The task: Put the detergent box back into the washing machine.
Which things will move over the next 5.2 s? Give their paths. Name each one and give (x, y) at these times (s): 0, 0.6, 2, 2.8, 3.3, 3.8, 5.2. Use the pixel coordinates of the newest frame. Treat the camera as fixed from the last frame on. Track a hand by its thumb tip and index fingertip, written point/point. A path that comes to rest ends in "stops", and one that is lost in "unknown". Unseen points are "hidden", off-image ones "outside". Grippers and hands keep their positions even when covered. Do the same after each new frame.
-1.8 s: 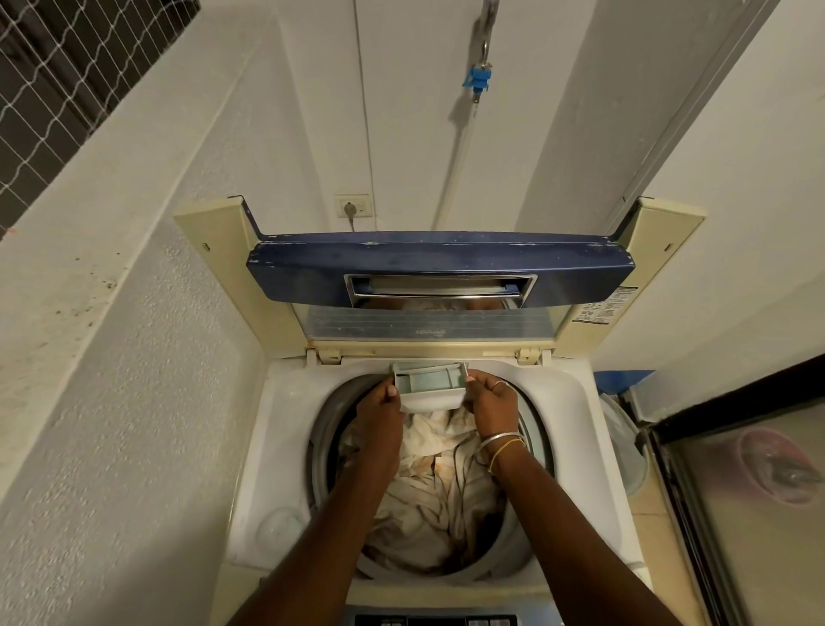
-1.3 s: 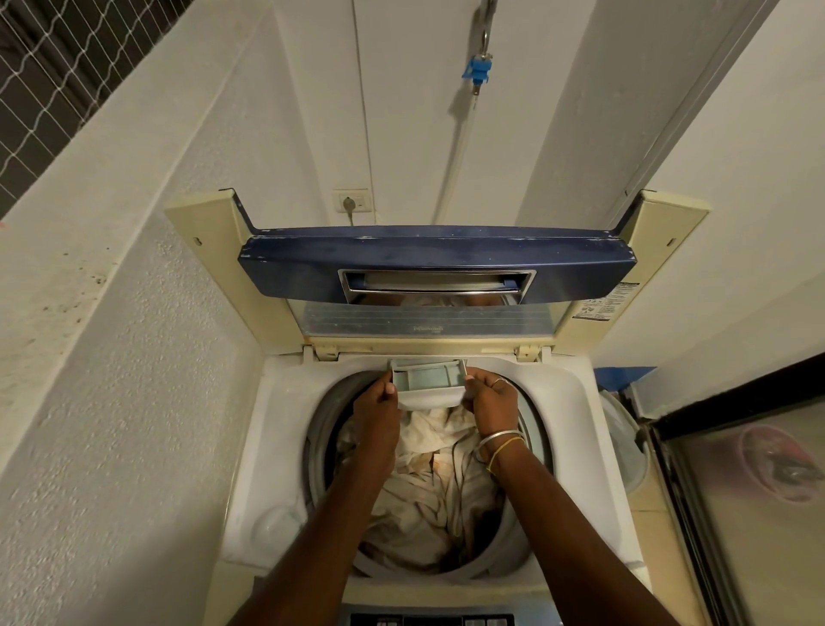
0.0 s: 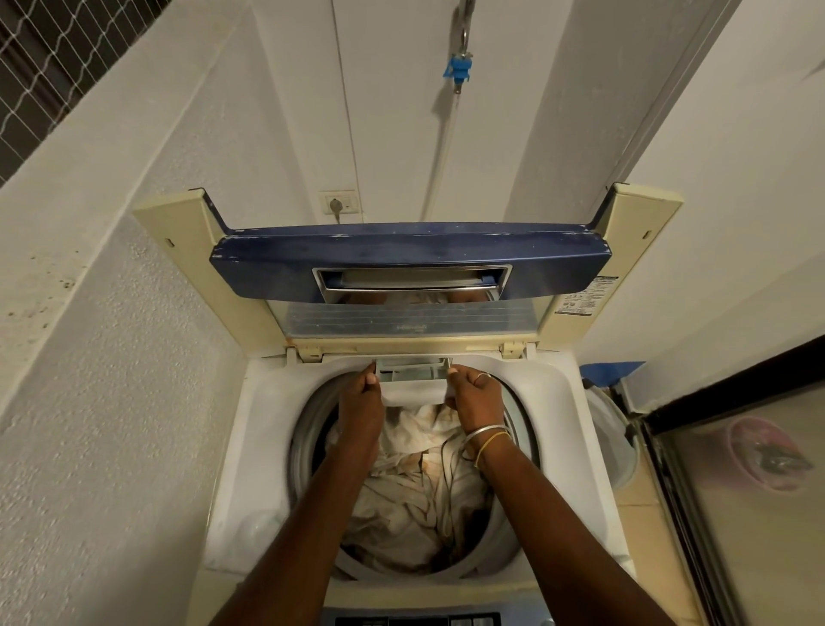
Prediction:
left hand: (371, 374)/(374, 363) (376, 380)/(374, 364) (370, 380)/(378, 371) (364, 382)/(376, 383) (368, 379)/(379, 381) (366, 372)/(376, 369) (378, 370)/(380, 370)
right hand: (453, 373)/(447, 386) (454, 377)/(443, 383) (447, 385)/(446, 376) (449, 394)/(439, 395) (452, 381)/(444, 380) (451, 375)/(441, 384) (452, 364)/(457, 374)

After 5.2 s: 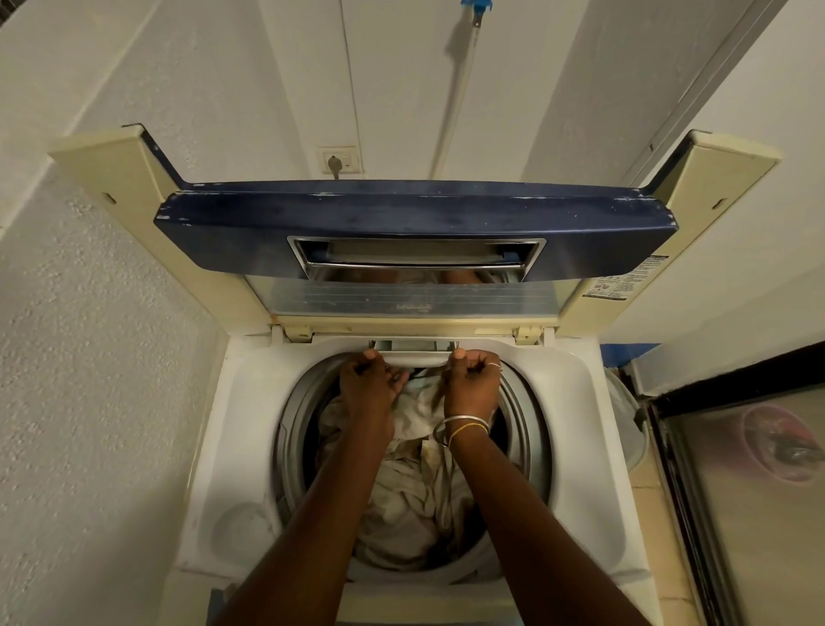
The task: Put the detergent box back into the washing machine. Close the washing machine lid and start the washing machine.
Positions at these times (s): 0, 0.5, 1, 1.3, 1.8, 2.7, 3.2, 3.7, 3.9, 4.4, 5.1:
white plastic detergent drawer: (415, 354) (417, 353) (416, 354) (414, 357) (416, 363) (417, 368) (417, 375) (418, 379) (416, 373) (419, 362) (413, 349)
left hand: (375, 352)/(377, 352) (379, 350)/(387, 353) (384, 351)/(393, 353) (382, 357)/(395, 359) (381, 360)/(384, 361) (383, 367)/(380, 371) (384, 352)/(394, 366) (378, 356)/(389, 368) (375, 346)/(385, 360) (365, 342)/(358, 347) (323, 331)/(347, 322)
right hand: (459, 349)/(464, 359) (432, 347)/(442, 367) (437, 352)/(445, 359) (439, 353)/(442, 364) (439, 354)/(444, 366) (448, 361)/(447, 380) (451, 346)/(444, 368) (455, 348)/(447, 366) (450, 346)/(445, 365) (438, 377)/(455, 361) (436, 350)/(449, 368)

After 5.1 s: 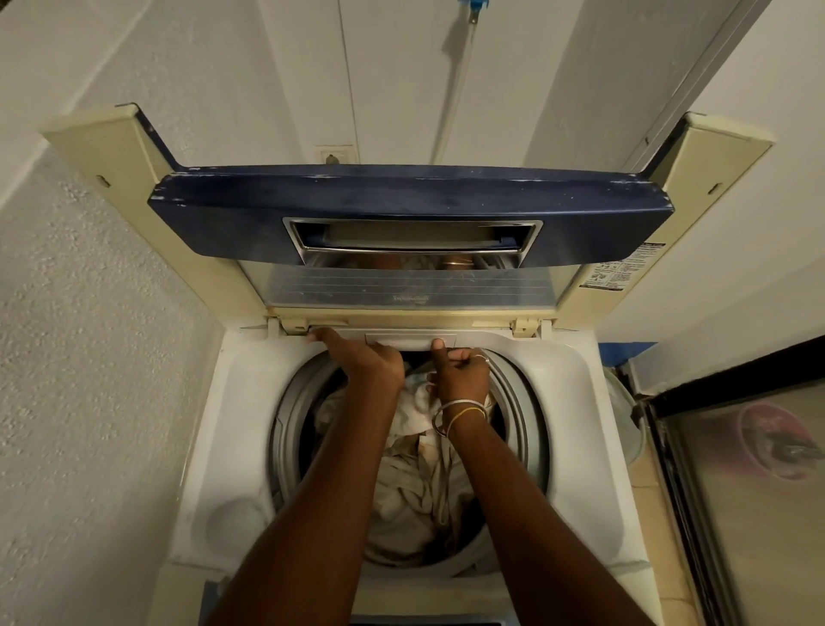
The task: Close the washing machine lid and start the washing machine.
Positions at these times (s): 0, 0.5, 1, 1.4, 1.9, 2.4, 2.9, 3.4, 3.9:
blue and cream folding washing machine lid: (411, 232) (411, 232) (415, 242) (413, 250) (418, 335) (411, 447) (407, 451) (407, 459) (412, 474)
left hand: (320, 323)/(344, 315) (379, 353)/(383, 343) (380, 289)/(380, 238) (386, 300)/(401, 242) (369, 442)/(379, 415) (393, 572)/(374, 583) (354, 610)/(369, 615) outside/(376, 580) outside
right hand: (434, 343)/(446, 361) (416, 359)/(413, 321) (387, 293)/(400, 236) (422, 312)/(409, 266) (414, 409)/(429, 431) (414, 565)/(428, 618) (430, 609)/(416, 599) (425, 622)/(428, 603) outside

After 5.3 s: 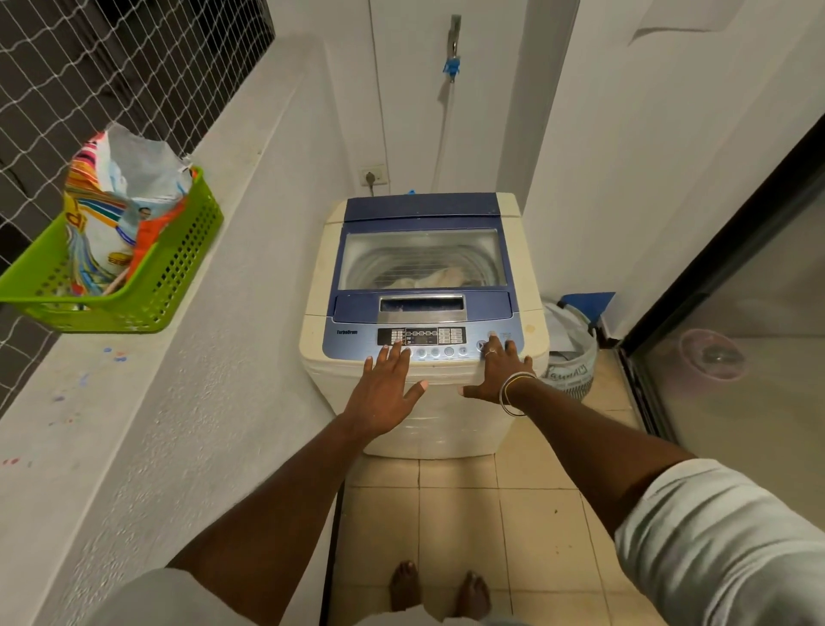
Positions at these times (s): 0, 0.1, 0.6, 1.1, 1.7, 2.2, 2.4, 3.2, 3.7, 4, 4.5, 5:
left hand: (423, 380)/(406, 348) (422, 381)/(404, 348) (417, 390)/(403, 357) (421, 390)/(408, 356) (414, 400)/(400, 367) (411, 402)/(398, 371) (406, 401)/(393, 370) (380, 381)/(371, 352) (389, 382)/(379, 352) (403, 390)/(393, 358) (411, 400)/(401, 366) (411, 397)/(401, 364)
right hand: (460, 392)/(482, 345) (462, 392)/(482, 345) (456, 386)/(471, 350) (429, 404)/(452, 363) (423, 410)/(445, 368) (418, 413)/(435, 372) (412, 415)/(426, 373) (397, 400)/(400, 357) (401, 397)/(413, 364) (408, 411)/(423, 370) stops

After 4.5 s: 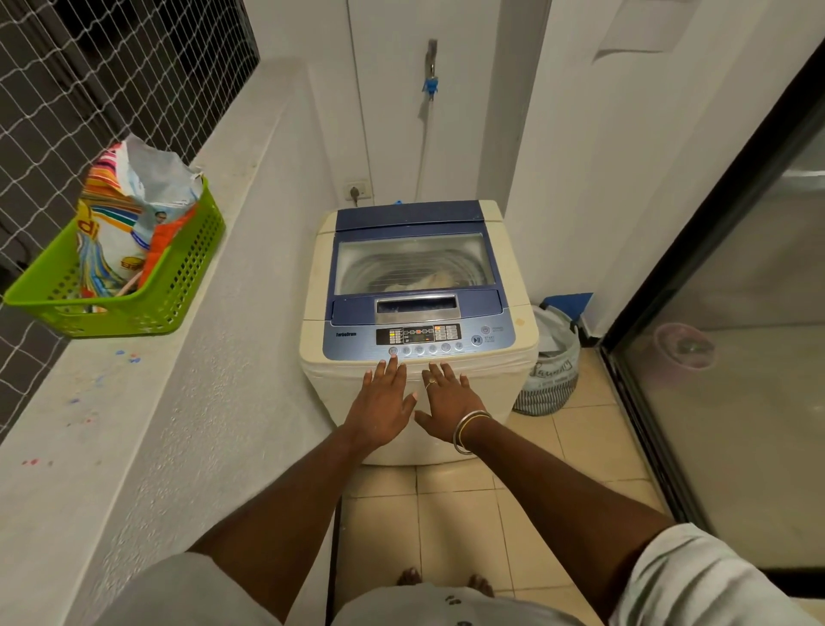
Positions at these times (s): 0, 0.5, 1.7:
left hand: (415, 391)/(403, 361) (415, 389)/(403, 359) (418, 367)/(405, 341)
right hand: (414, 408)/(425, 367) (414, 407)/(424, 366) (450, 383)/(470, 343)

